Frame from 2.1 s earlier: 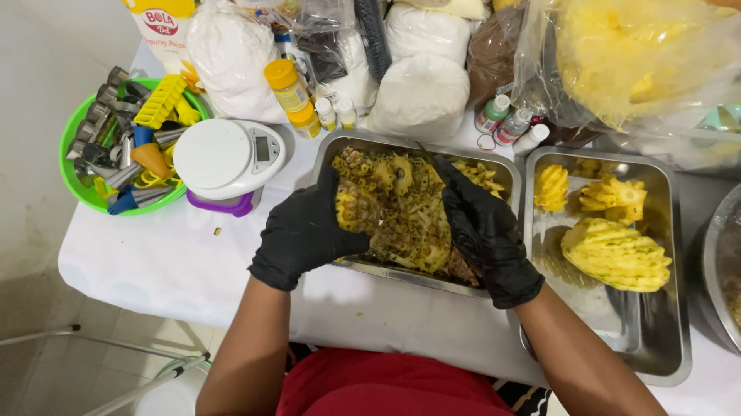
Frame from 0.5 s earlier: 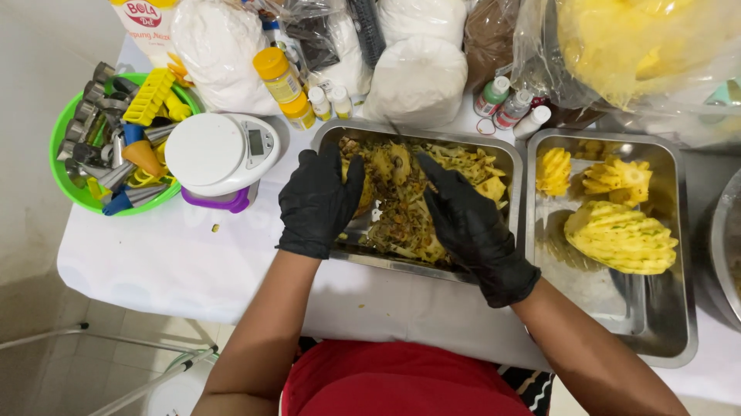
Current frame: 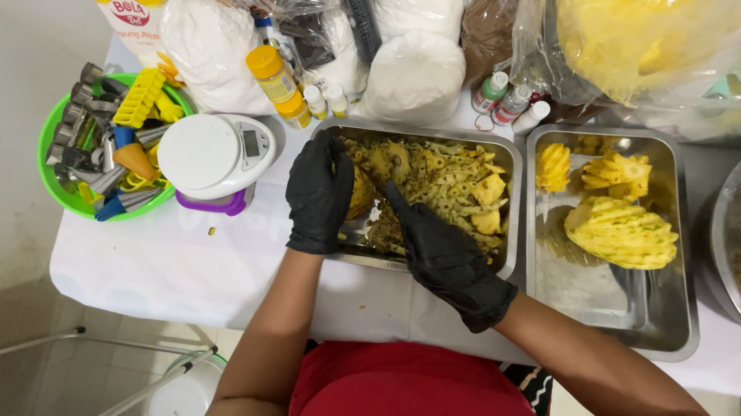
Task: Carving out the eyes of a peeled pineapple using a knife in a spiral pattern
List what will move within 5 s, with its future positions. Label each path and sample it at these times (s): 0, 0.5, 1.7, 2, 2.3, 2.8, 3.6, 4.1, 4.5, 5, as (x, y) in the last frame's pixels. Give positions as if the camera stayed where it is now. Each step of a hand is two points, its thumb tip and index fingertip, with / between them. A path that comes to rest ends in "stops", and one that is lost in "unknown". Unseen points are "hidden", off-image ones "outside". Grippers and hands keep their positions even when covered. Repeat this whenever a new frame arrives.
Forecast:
small peeled pineapple with dark eyes: (357, 192) (354, 192) (354, 196) (356, 192) (351, 194) (340, 193) (347, 193) (343, 208) (337, 217) (339, 216)
small kitchen knife: (380, 185) (371, 183) (361, 177) (368, 181) (376, 189) (396, 170) (393, 169) (396, 169) (391, 170) (386, 170)
left hand: (341, 152)/(326, 138) (344, 156)/(337, 143) (347, 153)/(335, 146) (346, 154)/(337, 151) (343, 152)/(338, 153) (357, 186)/(350, 143) (363, 213)/(345, 160) (358, 233)/(333, 188) (352, 249)/(327, 204) (354, 249)/(327, 191)
right hand: (405, 225)/(414, 185) (391, 222)/(399, 183) (375, 201)/(371, 167) (387, 208)/(382, 177) (403, 210)/(398, 181) (414, 204)/(404, 180) (418, 202)/(405, 184) (423, 194)/(403, 182) stops

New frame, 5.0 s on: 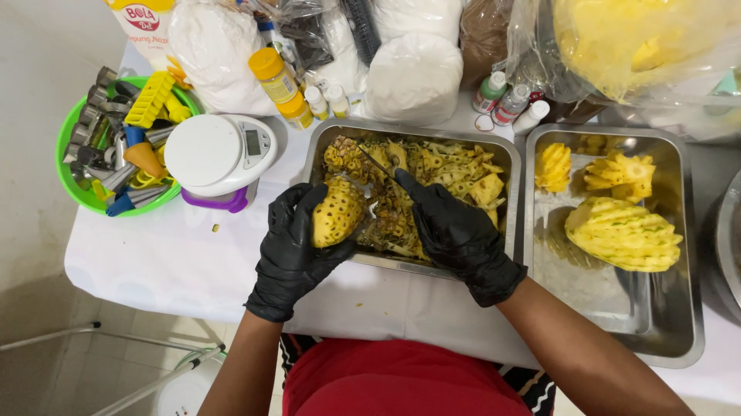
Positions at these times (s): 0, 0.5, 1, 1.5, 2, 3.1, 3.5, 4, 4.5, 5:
small peeled pineapple with dark eyes: (336, 213) (340, 214) (340, 213) (341, 210) (341, 208) (345, 213) (350, 208) (342, 198) stops
small kitchen knife: (383, 168) (387, 168) (386, 169) (387, 169) (378, 179) (391, 187) (366, 184) (384, 172) (375, 198) (376, 204)
left hand: (351, 246)/(325, 187) (355, 255)/(335, 181) (358, 257)/(336, 179) (364, 249)/(331, 176) (368, 242)/(318, 180) (369, 245)/(324, 181) (371, 237)/(336, 180) (363, 222)/(322, 172) (348, 194)/(319, 165) (326, 179)/(323, 172)
right hand: (420, 194)/(401, 178) (420, 195)/(404, 174) (417, 198)/(404, 173) (413, 202)/(405, 172) (407, 211)/(403, 178) (408, 220)/(410, 182) (402, 201)/(383, 189) (413, 215)/(414, 192) (401, 226)/(401, 203) (399, 236)/(398, 213)

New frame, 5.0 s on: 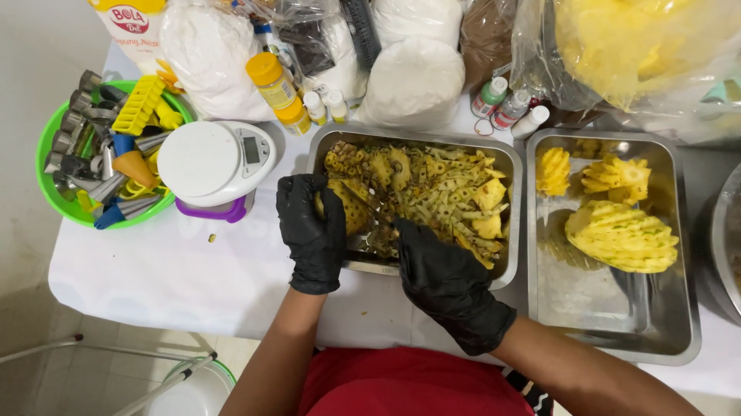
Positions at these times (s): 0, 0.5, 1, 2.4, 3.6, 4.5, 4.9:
left hand: (327, 188)/(323, 181) (328, 184)/(325, 178) (348, 190)/(333, 179) (355, 196)/(341, 187) (351, 194)/(337, 184) (349, 193)/(336, 183) (344, 183)/(335, 174)
right hand: (404, 245)/(403, 222) (400, 242)/(397, 218) (390, 220)/(387, 195) (397, 216)/(395, 190) (384, 210)/(380, 183) (394, 224)/(390, 197) (410, 231)/(407, 204)

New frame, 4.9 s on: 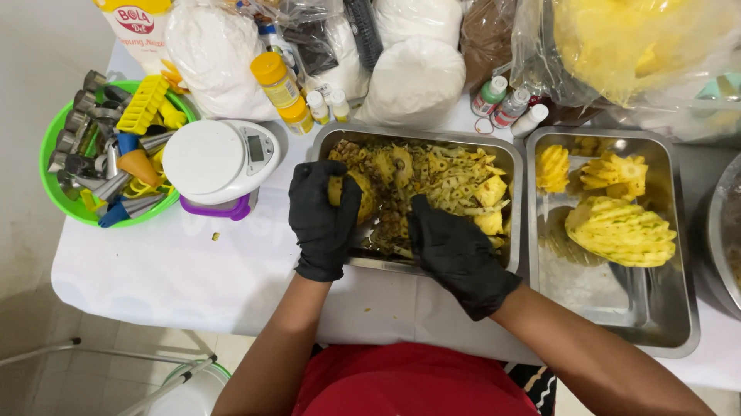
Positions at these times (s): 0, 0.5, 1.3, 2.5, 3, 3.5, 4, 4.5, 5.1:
small peeled pineapple with dark eyes: (353, 195) (350, 193) (345, 193) (348, 194) (350, 193) (354, 195) (359, 194) (362, 181) (363, 181)
small kitchen knife: (398, 207) (394, 210) (384, 211) (380, 200) (381, 197) (388, 199) (399, 201) (399, 172) (409, 180)
left hand: (350, 178)/(341, 169) (355, 181)/(326, 155) (344, 186)/(335, 179) (350, 185)/(336, 176) (349, 186)/(340, 179) (346, 185)/(341, 177) (355, 174)/(352, 163) (380, 191)/(396, 163) (385, 197)/(400, 155)
right hand: (415, 226)/(412, 198) (411, 231)/(407, 203) (395, 239)/(390, 212) (387, 231)/(381, 203) (385, 224)/(378, 195) (389, 222)/(383, 193) (420, 225)/(417, 195) (422, 196)/(415, 180) (432, 192)/(427, 175)

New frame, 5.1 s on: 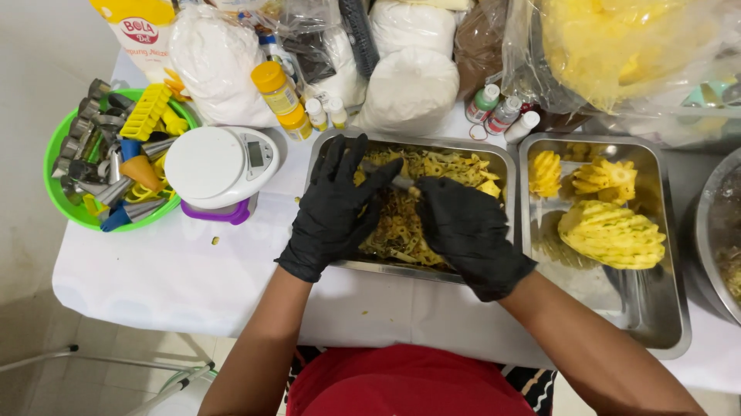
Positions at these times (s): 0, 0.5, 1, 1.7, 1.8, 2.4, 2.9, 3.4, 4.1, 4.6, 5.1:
small peeled pineapple with dark eyes: (359, 185) (356, 185) (354, 201) (352, 211) stops
small kitchen knife: (404, 184) (408, 188) (421, 205) (380, 213) (380, 210) (381, 211) (385, 212) (385, 209) (381, 201) (376, 197) (381, 203)
left hand: (381, 201)/(395, 160) (380, 203)/(385, 163) (367, 226)/(360, 172) (376, 225)/(344, 183) (375, 224)/(344, 185) (374, 225)/(344, 187) (373, 231)/(345, 190) (374, 229)/(344, 187) stops
right hand: (427, 196)/(422, 179) (435, 209)/(431, 191) (453, 223)/(450, 204) (404, 233)/(402, 213) (403, 232)/(402, 213) (402, 228)/(402, 207) (400, 225)/(400, 204) (397, 217)/(399, 196) (383, 207)/(387, 185) (374, 198)/(378, 174) (378, 206)/(382, 182)

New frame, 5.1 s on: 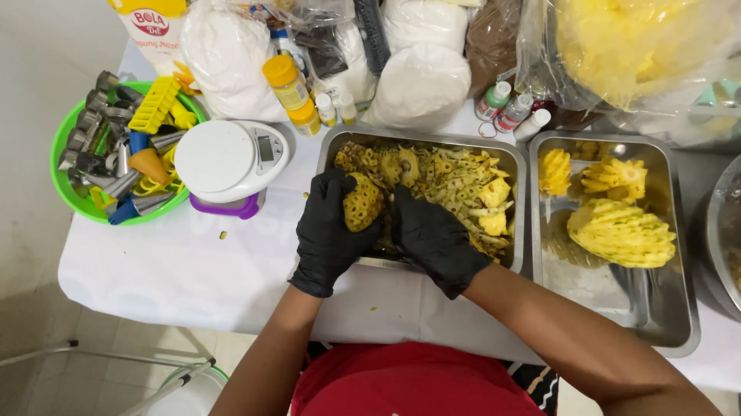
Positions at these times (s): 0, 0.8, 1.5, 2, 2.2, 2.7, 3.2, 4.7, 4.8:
small kitchen knife: (390, 198) (411, 203) (391, 181) (385, 203) (379, 211) (369, 205) (359, 199) (378, 195) (375, 187)
left hand: (386, 218)/(353, 181) (384, 218)/(348, 182) (386, 220)/(348, 180) (383, 214)/(337, 174) (382, 211)/(338, 177) (388, 222)/(337, 177) (381, 219)/(328, 174) stops
right hand: (387, 201)/(391, 177) (419, 214)/(426, 191) (396, 220)/(406, 190) (404, 236)/(415, 201) (399, 246)/(410, 210) (391, 243)/(402, 208) (375, 234)/(387, 199) (393, 232)/(395, 198) (385, 217)/(387, 183)

